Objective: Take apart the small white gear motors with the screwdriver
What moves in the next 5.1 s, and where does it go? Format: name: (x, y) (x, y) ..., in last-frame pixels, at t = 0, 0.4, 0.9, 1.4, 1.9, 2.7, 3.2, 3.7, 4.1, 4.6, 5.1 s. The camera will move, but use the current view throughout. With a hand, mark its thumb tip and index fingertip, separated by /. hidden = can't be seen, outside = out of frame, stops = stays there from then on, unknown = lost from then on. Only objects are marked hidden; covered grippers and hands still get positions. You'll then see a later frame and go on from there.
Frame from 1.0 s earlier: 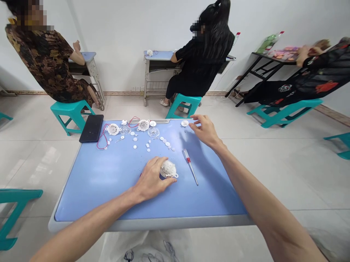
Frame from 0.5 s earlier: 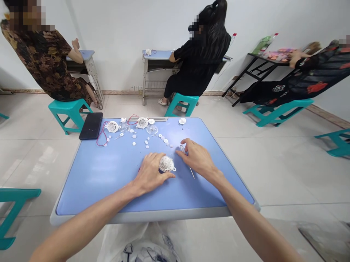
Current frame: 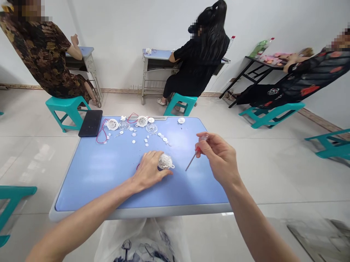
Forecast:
screwdriver with clear and red handle: (196, 153) (186, 159) (181, 158) (178, 158) (177, 158) (177, 158) (176, 158) (175, 159) (177, 158) stops
right hand: (199, 140)/(196, 138) (190, 156)/(191, 150) (185, 156)/(184, 150) (182, 156)/(181, 148) (181, 154)/(179, 149) (178, 155)/(181, 150) (182, 154)/(176, 148) (177, 158)/(176, 152) (184, 155)/(181, 146) (180, 155)/(178, 147) (179, 156)/(178, 151)

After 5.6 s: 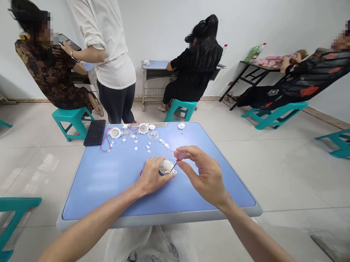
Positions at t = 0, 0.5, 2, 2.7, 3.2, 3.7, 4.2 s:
screwdriver with clear and red handle: (178, 162) (176, 159) (192, 162) (188, 158) stops
right hand: (181, 160)/(177, 152) (185, 156)/(178, 145) (187, 156)/(185, 149) (178, 168)/(178, 172) (171, 169)/(173, 173) (173, 170)/(170, 175) (171, 169)/(172, 177)

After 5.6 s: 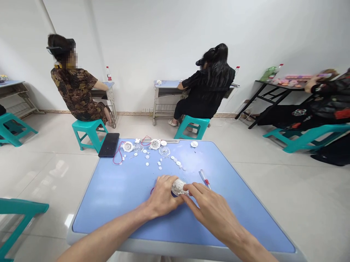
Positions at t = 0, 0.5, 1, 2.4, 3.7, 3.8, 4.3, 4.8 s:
screwdriver with clear and red handle: (206, 182) (206, 182) (206, 182) (206, 182) (198, 174) (191, 175) (185, 176) (184, 175)
left hand: (186, 196)/(182, 185) (188, 197)/(182, 184) (187, 198)/(182, 182) (188, 201)/(180, 181) (191, 202)/(182, 183) stops
right hand: (186, 192)/(186, 195) (192, 187)/(189, 191) (200, 151)/(198, 153) (201, 153)/(198, 151) (197, 167)/(204, 159) (189, 169)/(193, 162) (184, 170)/(185, 164) (185, 170)/(186, 164)

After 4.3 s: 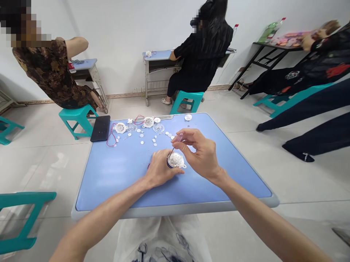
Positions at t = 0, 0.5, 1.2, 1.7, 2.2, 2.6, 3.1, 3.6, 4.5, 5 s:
right hand: (176, 143)/(176, 136) (176, 142)/(177, 136) (175, 145)/(173, 138) (173, 142)/(179, 130) (180, 140)/(180, 133) (174, 142)/(179, 134) (178, 143)/(178, 134) (180, 141)/(181, 129) (178, 142)/(180, 132) (179, 141)/(179, 130)

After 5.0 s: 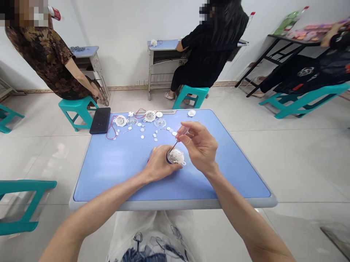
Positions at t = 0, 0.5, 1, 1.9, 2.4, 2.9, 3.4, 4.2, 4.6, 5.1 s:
right hand: (180, 137)/(181, 125) (187, 134)/(184, 120) (188, 134)/(178, 129) (185, 137)/(179, 129) (186, 137)/(181, 128) (184, 137)/(183, 131) (181, 138)/(180, 131) (192, 134)/(196, 121) (203, 138)/(201, 132) (201, 145)/(199, 140)

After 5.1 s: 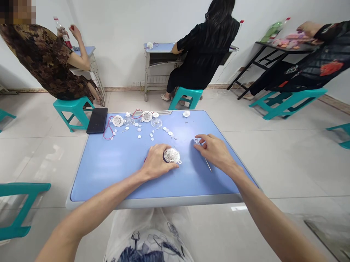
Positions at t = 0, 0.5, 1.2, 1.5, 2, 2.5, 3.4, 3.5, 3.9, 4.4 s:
left hand: (179, 167)/(173, 151) (179, 167)/(173, 151) (176, 163)/(171, 155) (175, 163)/(170, 157) (174, 162)/(171, 156) (174, 162)/(171, 156) (172, 162)/(170, 157) (172, 161)/(170, 157) (174, 162)/(171, 156) (175, 162)/(170, 156)
right hand: (196, 144)/(193, 139) (193, 141)/(193, 138) (168, 149)/(170, 153) (169, 149)/(170, 155) (170, 150)/(170, 152) (172, 151)/(167, 153) (170, 151)/(165, 154) (170, 151)/(166, 155) (172, 151)/(165, 153) (173, 150)/(166, 153)

